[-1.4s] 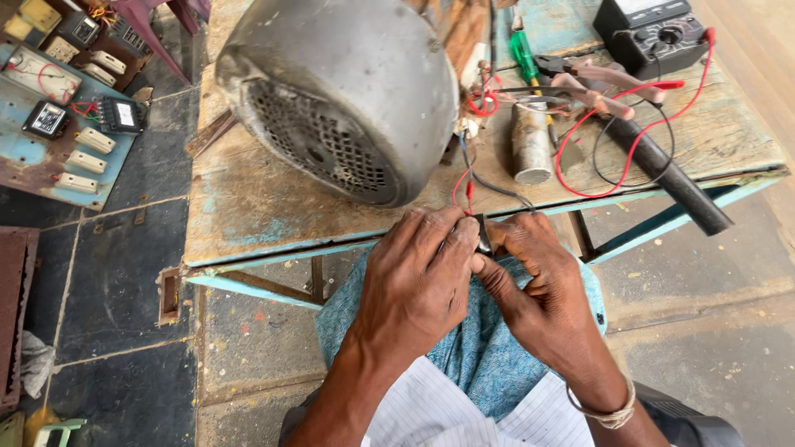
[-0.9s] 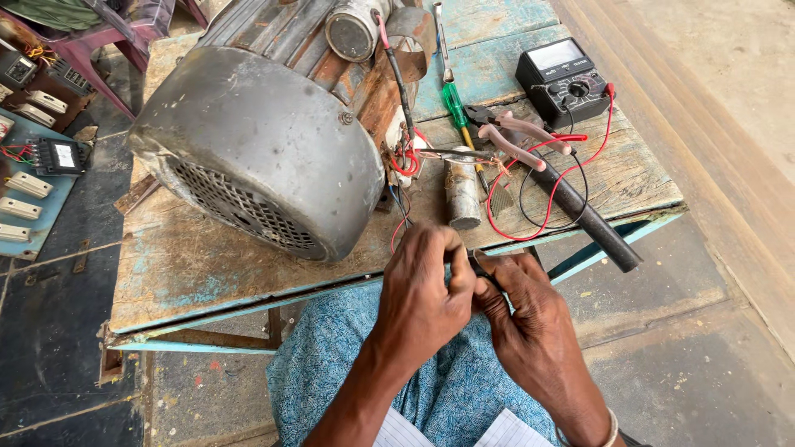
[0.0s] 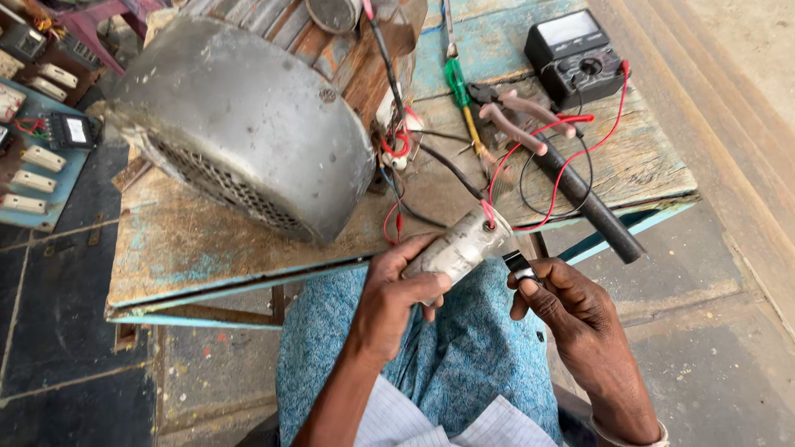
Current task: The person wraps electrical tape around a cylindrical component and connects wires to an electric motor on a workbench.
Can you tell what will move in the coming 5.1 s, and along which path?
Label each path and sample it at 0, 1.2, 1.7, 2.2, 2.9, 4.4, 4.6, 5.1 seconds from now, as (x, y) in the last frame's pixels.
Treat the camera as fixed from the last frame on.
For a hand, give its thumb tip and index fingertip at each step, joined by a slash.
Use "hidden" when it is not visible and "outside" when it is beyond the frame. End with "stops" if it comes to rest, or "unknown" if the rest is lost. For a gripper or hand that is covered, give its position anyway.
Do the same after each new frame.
silver cylindrical capacitor: (458, 250) (437, 268) (440, 253) (441, 267) (434, 255) (502, 249) (518, 255) (507, 267)
black electrical tape roll: (522, 271) hidden hidden hidden hidden (539, 294) (506, 287) (493, 236)
left hand: (441, 282)/(453, 246) (447, 311)/(413, 254) (439, 305)/(413, 232) (425, 256)/(430, 256) (425, 301)/(427, 256) (466, 257)/(463, 246) (468, 257)/(472, 253) (470, 297)/(466, 237)
right hand: (524, 283)/(512, 289) (451, 276)/(441, 250) (448, 274)/(450, 246) (446, 277)/(456, 240) (454, 267)/(462, 240) (530, 316)/(529, 292) (510, 295)/(501, 290) (507, 268)/(505, 244)

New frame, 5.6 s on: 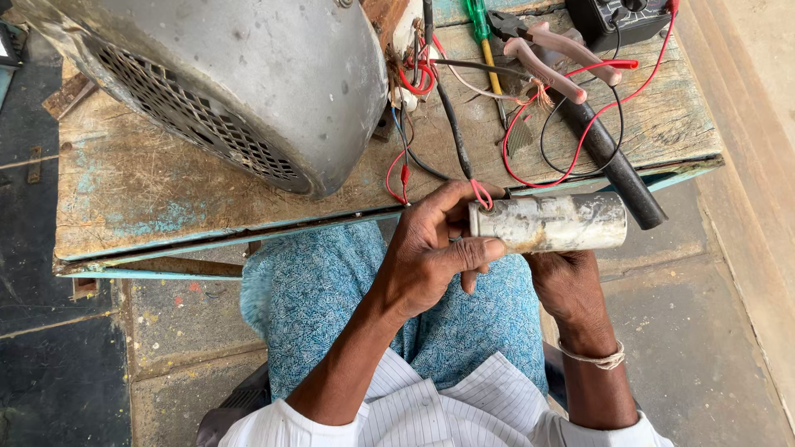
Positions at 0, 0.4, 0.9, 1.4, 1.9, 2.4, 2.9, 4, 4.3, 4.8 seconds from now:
silver cylindrical capacitor: (548, 223) (554, 217) (559, 211) (550, 204) (525, 185) (528, 192) (518, 217) (534, 257) (540, 235) (523, 209)
black electrical tape roll: hidden hidden hidden hidden (501, 251) (511, 282) (527, 237) (500, 149) (491, 167) hidden
left hand: (497, 247)/(501, 200) (498, 234)/(503, 202) (518, 237)/(498, 186) (511, 232)/(492, 189) (491, 212)/(474, 173) (504, 219)/(478, 181) (497, 242)/(490, 197) (485, 270)/(493, 216) (490, 260)/(490, 217) (487, 243)/(479, 200)
right hand: (517, 237)/(515, 225) (522, 235)/(514, 229) (524, 226)/(514, 217) (521, 227)/(511, 230) (506, 260)/(490, 266) (517, 302)/(491, 282) (555, 277)/(520, 255) (539, 193)/(483, 173) (491, 229)/(471, 182) (498, 237)/(491, 213)

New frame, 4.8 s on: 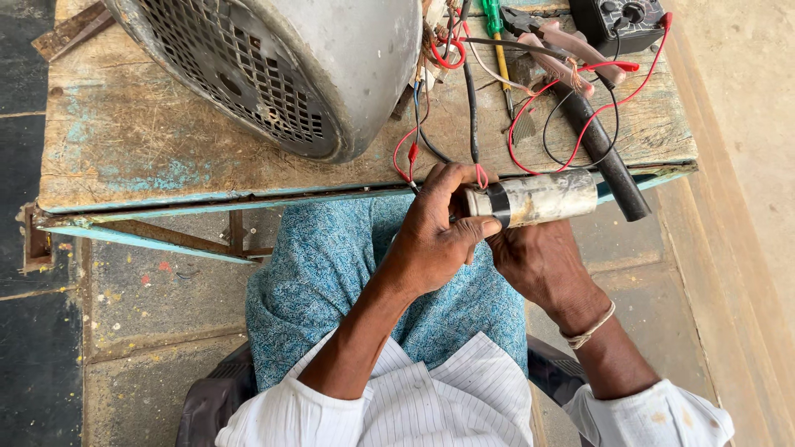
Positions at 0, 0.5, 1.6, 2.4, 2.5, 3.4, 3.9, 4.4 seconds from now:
silver cylindrical capacitor: (532, 199) (537, 200) (510, 152) (505, 206) (520, 215) (520, 181) (516, 174) (500, 176)
black electrical tape roll: hidden hidden (487, 257) (550, 213) (543, 168) (516, 220) (497, 218) (495, 272)
left hand: (494, 228)/(489, 187) (503, 220)/(488, 177) (477, 182)/(467, 136) (463, 220)/(478, 173) (470, 227)/(480, 176) (489, 223)/(469, 180) (479, 197)/(470, 165) (473, 193)/(462, 162)
right hand: (498, 226)/(494, 203) (485, 232)/(495, 236) (485, 284)/(459, 271) (573, 250)/(526, 253) (592, 218)/(519, 183) (494, 219)/(504, 218) (481, 233)/(491, 222) (491, 292)/(476, 282)

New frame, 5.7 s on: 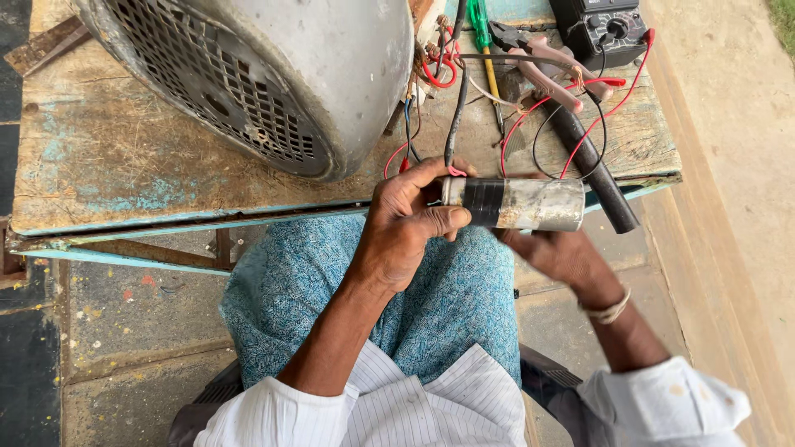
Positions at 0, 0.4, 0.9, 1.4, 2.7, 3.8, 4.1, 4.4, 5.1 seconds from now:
silver cylindrical capacitor: (514, 204) (531, 206) (507, 195) (480, 168) (505, 219) (488, 199) (494, 212) (499, 221) (475, 199)
black electrical tape roll: hidden (505, 240) (489, 232) (490, 276) (518, 111) (525, 287) (573, 161) (518, 143) (484, 303)
left hand: (467, 220)/(474, 180) (490, 229)/(481, 188) (485, 157)/(466, 183) (433, 123)/(434, 163) (474, 163)/(466, 190) (449, 149)/(438, 176) (458, 159)/(447, 184) (462, 165)/(455, 199) (436, 154)/(436, 178)
right hand: (485, 228)/(483, 197) (527, 224)/(485, 248) (490, 233)/(475, 246) (497, 290)/(470, 281) (546, 167)/(518, 121) (530, 349)/(506, 300) (592, 230)/(558, 188) (550, 185)/(510, 151) (482, 351)/(470, 317)

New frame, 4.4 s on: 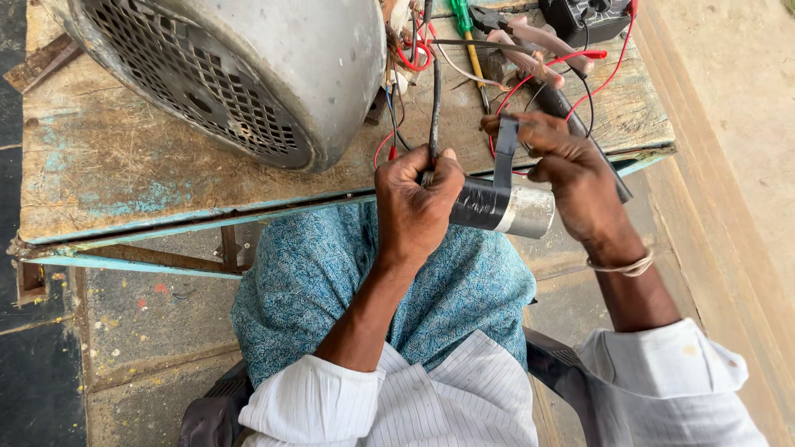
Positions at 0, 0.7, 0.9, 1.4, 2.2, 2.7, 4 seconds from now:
silver cylindrical capacitor: (493, 206) (471, 188) (470, 189) (483, 210) (492, 205) (501, 198) (495, 204)
black electrical tape roll: (507, 129) (485, 288) (504, 272) (517, 148) hidden hidden (545, 182)
left hand: (453, 154)/(450, 188) (430, 147)/(432, 171) (432, 147)/(430, 170) (453, 163)/(451, 191) (461, 190)/(433, 153) (483, 223)/(483, 173) (464, 215)/(473, 191)
right hand: (541, 168)/(499, 138) (486, 335)/(471, 302) (512, 324)/(489, 286) (548, 202)/(508, 146) (520, 223)/(504, 207) (526, 220)/(510, 198) (564, 218)/(555, 211)

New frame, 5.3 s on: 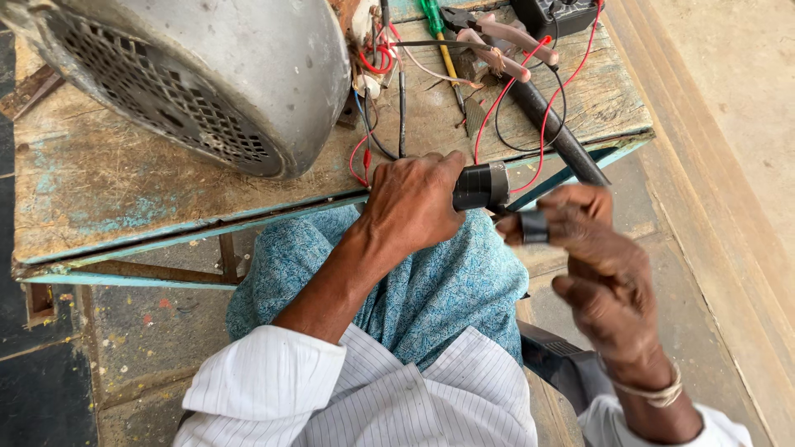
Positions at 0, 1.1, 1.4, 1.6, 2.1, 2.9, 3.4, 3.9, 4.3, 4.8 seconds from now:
silver cylindrical capacitor: (466, 187) (459, 183) (459, 187) (464, 193) (471, 207) (457, 188) (465, 198) (469, 208) (463, 199) (453, 198)
black electrical tape roll: (533, 227) (520, 270) (525, 254) (529, 193) (501, 148) (500, 257) (519, 258) (507, 142) (506, 213) (509, 220)
left hand: (449, 201)/(451, 178) (447, 202)/(447, 176) (443, 200)/(445, 177) (443, 204)/(451, 179) (459, 226)/(466, 184) (453, 208)/(446, 176) (449, 212)/(451, 185) (458, 222)/(461, 189) (454, 209)/(451, 186) (457, 211)/(448, 185)
right hand: (553, 285)/(522, 247) (519, 308)/(508, 287) (535, 307)/(509, 269) (554, 239)/(511, 204) (539, 174)/(501, 148) (494, 295)/(490, 274) (537, 323)/(499, 273) (538, 189)/(489, 150) (487, 234)/(492, 209) (498, 228)/(498, 237)

